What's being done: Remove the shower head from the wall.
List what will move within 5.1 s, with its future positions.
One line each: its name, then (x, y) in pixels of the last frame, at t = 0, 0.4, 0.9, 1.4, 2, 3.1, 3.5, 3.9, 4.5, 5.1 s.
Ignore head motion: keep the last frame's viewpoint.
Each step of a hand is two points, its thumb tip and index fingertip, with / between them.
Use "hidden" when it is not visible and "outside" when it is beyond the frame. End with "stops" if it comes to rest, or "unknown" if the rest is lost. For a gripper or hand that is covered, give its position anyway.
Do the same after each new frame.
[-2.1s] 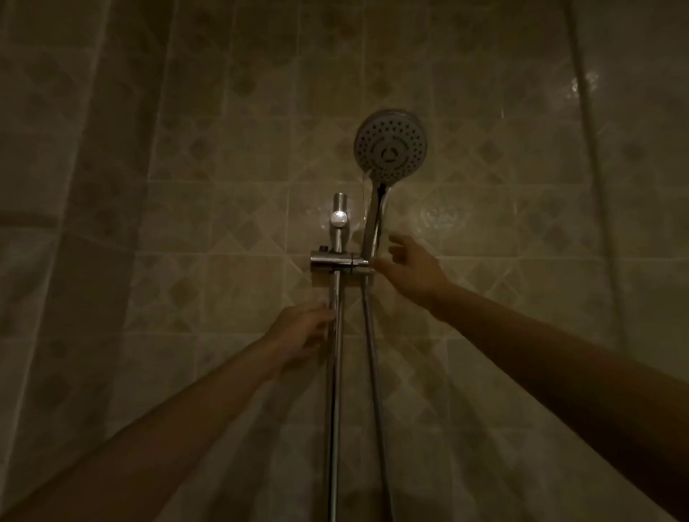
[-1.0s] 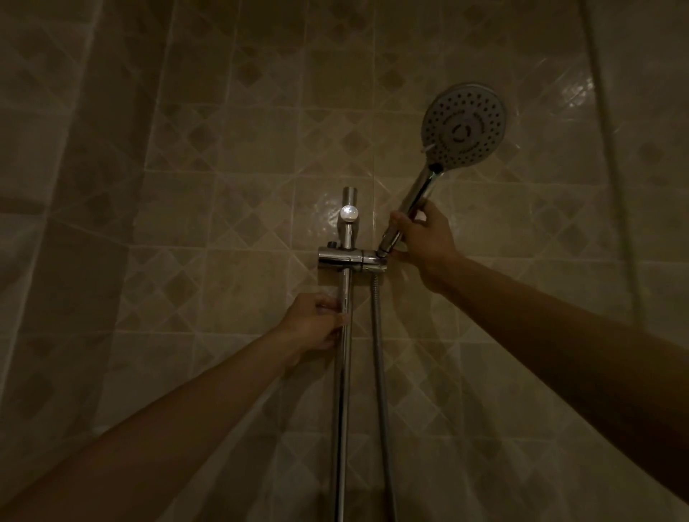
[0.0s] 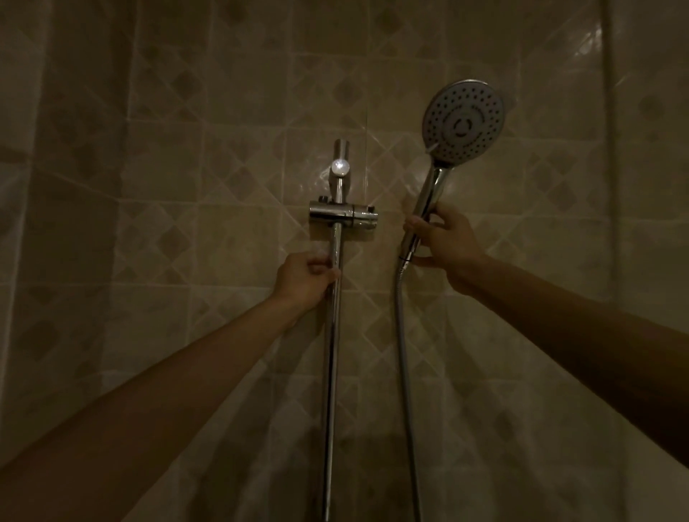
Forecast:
chrome handheld shower head: (447, 157) (420, 195) (420, 266) (421, 408) (408, 515) outside outside outside outside outside
flexible metal shower hose: (407, 400) (390, 440) outside outside outside outside outside outside outside outside
left hand: (338, 272)/(338, 262) (361, 279)/(354, 258) (405, 358)/(409, 332) (437, 516)/(439, 490) outside outside outside outside outside outside
right hand: (409, 217)/(412, 217) (387, 264)/(395, 249) (396, 333)/(393, 337) outside outside outside outside outside outside outside

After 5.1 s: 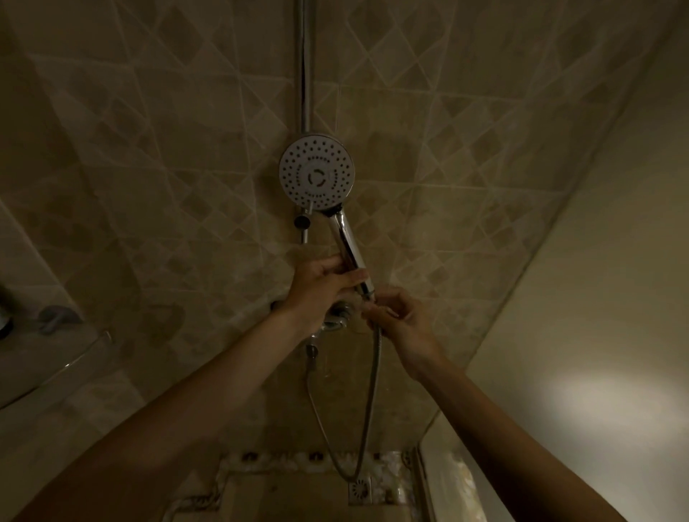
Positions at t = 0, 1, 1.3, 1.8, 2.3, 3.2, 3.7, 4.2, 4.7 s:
chrome handheld shower head: (328, 206) (336, 212) (330, 215) (329, 213) (327, 213) (325, 215) (315, 221) (309, 210) (308, 134)
flexible metal shower hose: (367, 423) (373, 421) (371, 424) (371, 416) (370, 421) (360, 427) (371, 427) (374, 419) (365, 356)
left hand: (365, 273)/(368, 262) (369, 278)/(370, 270) (367, 279)/(368, 270) (364, 276)/(364, 266) (362, 277)/(363, 266) (357, 280)/(359, 270) (348, 282)/(348, 273) (341, 272)/(340, 261) (335, 212)/(337, 200)
right hand: (364, 306)/(367, 301) (377, 300)/(360, 304) (369, 309)/(371, 304) (375, 298)/(356, 300) (363, 310)/(368, 303) (364, 310)/(352, 312) (364, 318)/(371, 315) (373, 295)/(372, 287) (365, 231)/(364, 215)

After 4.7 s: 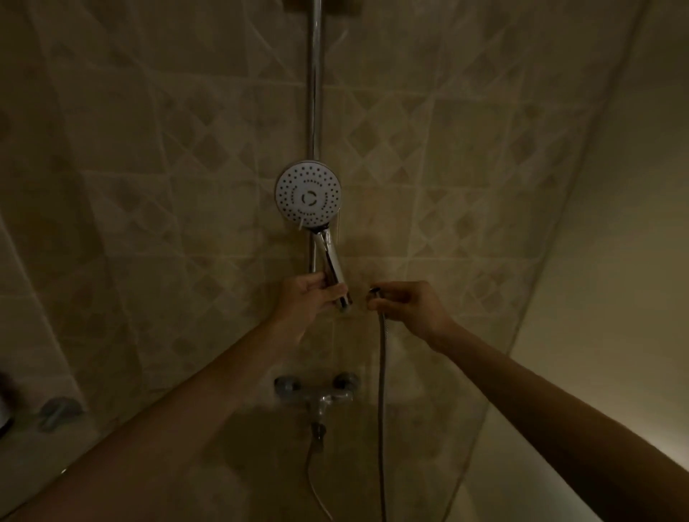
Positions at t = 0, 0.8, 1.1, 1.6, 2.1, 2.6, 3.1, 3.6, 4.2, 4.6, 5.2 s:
chrome handheld shower head: (318, 225) (309, 72) (317, 4) outside outside outside outside outside (410, 44) (419, 140) (416, 260)
flexible metal shower hose: (382, 430) (354, 259) (369, 209) (391, 127) (377, 87) (373, 83) (363, 102) (380, 96) (381, 163) stops
left hand: (344, 289)/(344, 278) (329, 161)/(330, 146) (335, 106)/(337, 92) (327, 53)/(332, 49) (331, 5)/outside (333, 1)/outside (331, 6)/outside (352, 15)/(360, 6) (403, 125)/(410, 116) (415, 206)/(416, 190) (411, 316)/(411, 300)
right hand: (371, 305)/(370, 291) (363, 161)/(363, 141) (372, 105)/(375, 81) (390, 3)/outside outside outside outside outside (407, 112)/(395, 110) (419, 192)/(409, 184) (417, 305)/(416, 292)

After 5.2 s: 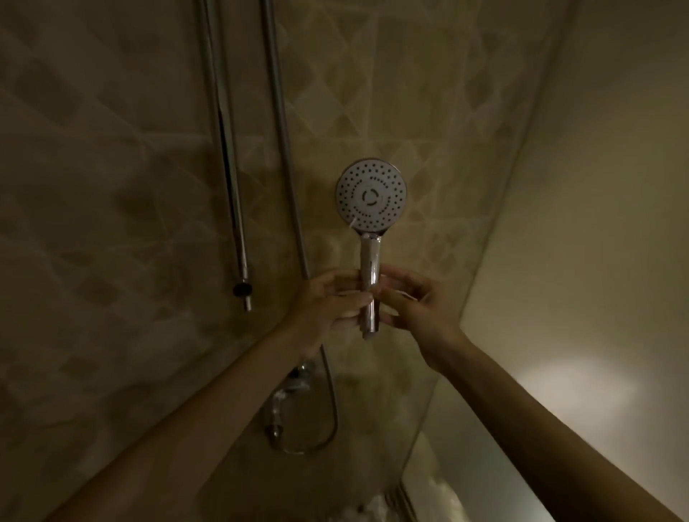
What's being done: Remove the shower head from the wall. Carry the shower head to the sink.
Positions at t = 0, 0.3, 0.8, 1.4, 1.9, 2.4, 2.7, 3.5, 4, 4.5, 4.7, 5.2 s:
chrome handheld shower head: (370, 230) (411, 314) (512, 489) outside hidden hidden hidden hidden hidden hidden hidden hidden
left hand: (370, 299)/(368, 279) (401, 376)/(401, 358) outside outside unknown
right hand: (375, 285)/(373, 270) (405, 366)/(405, 351) outside outside unknown

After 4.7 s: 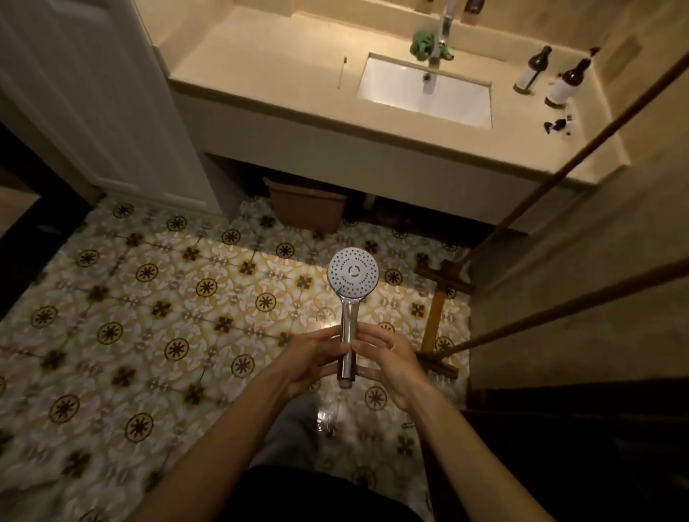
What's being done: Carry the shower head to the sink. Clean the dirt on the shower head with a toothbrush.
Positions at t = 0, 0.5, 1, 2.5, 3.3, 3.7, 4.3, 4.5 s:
chrome handheld shower head: (351, 298) (348, 163) (363, 76) (336, 38) (353, 41) (356, 37) (356, 44) (355, 47)
pale toothbrush with dark bristles: (342, 72) (342, 72) (342, 72) (360, 48) (369, 49) (377, 44) (376, 50) (374, 54)
left hand: (349, 350)/(357, 331) (346, 193)/(345, 192) (365, 100)/(367, 98) (342, 52)/(342, 55) (359, 54)/(357, 58) (363, 51)/(360, 54) (361, 59)/(360, 58) (360, 62)/(359, 60)
right hand: (351, 345)/(350, 328) (344, 196)/(345, 186) (363, 95)/(360, 90) (370, 52)/(363, 51) (384, 51)/(377, 46) (395, 50)/(384, 44) (395, 55)/(382, 50) (393, 56)/(381, 53)

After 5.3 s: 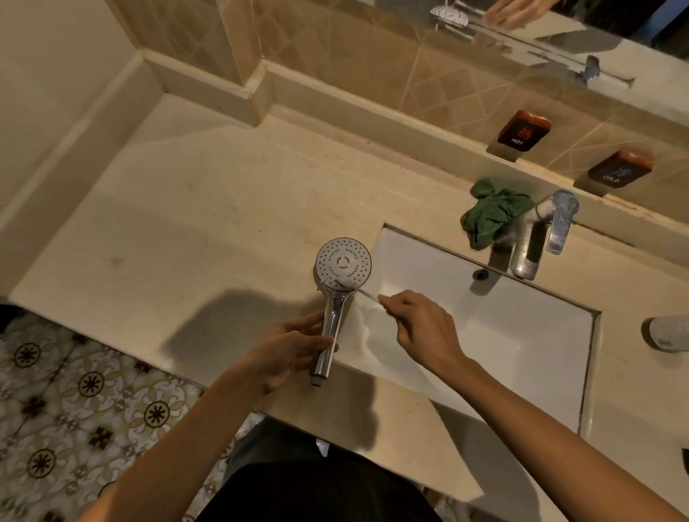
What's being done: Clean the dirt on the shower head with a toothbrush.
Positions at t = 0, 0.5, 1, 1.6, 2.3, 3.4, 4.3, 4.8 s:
chrome handheld shower head: (339, 291) (342, 291) (347, 291) (345, 295) (333, 294) (338, 299) stops
pale toothbrush with dark bristles: (367, 295) (371, 293) (391, 267) (373, 278) (355, 287) (370, 263) (380, 281) (375, 286)
left hand: (333, 346)/(336, 315) (333, 347)/(338, 315) (336, 348)/(337, 315) (337, 350)/(338, 322) (329, 351)/(321, 330) stops
right hand: (397, 312)/(377, 296) (398, 308)/(377, 292) (416, 290)/(402, 272) (396, 297)/(382, 286) (384, 306)/(365, 288) (397, 285)/(378, 267) (401, 301)/(385, 284) (400, 306)/(384, 290)

